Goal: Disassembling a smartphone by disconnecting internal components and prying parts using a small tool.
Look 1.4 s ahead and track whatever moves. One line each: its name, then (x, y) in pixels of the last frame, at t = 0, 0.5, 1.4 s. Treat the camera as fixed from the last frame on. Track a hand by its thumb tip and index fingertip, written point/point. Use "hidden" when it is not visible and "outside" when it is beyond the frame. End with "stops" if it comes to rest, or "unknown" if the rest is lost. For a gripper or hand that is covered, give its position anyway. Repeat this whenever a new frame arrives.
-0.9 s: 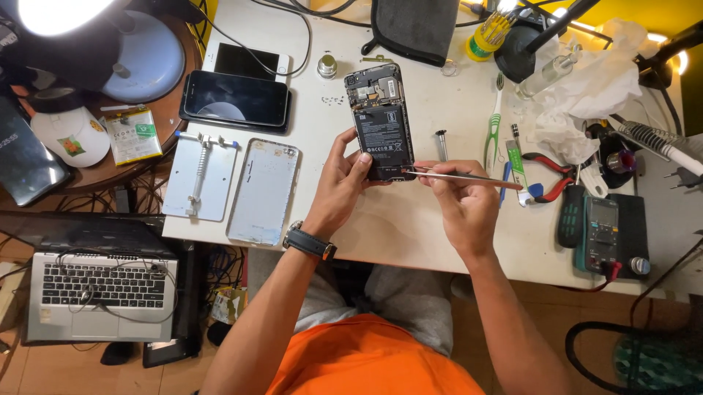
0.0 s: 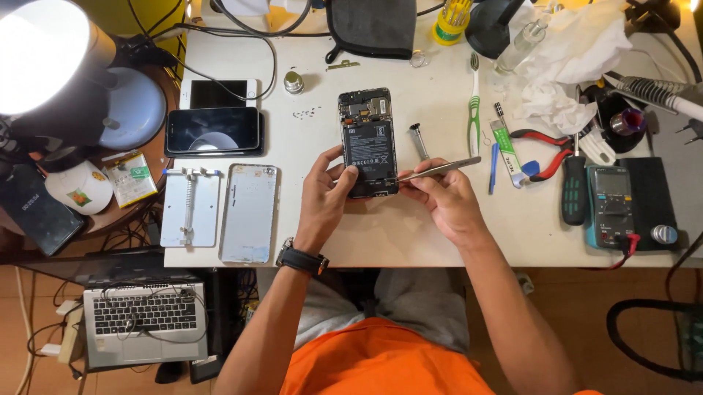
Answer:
left hand: (351, 169)/(347, 145) (351, 168)/(345, 140) (339, 183)/(335, 134)
right hand: (414, 177)/(418, 170) (412, 177)/(416, 169) (400, 177)/(400, 168)

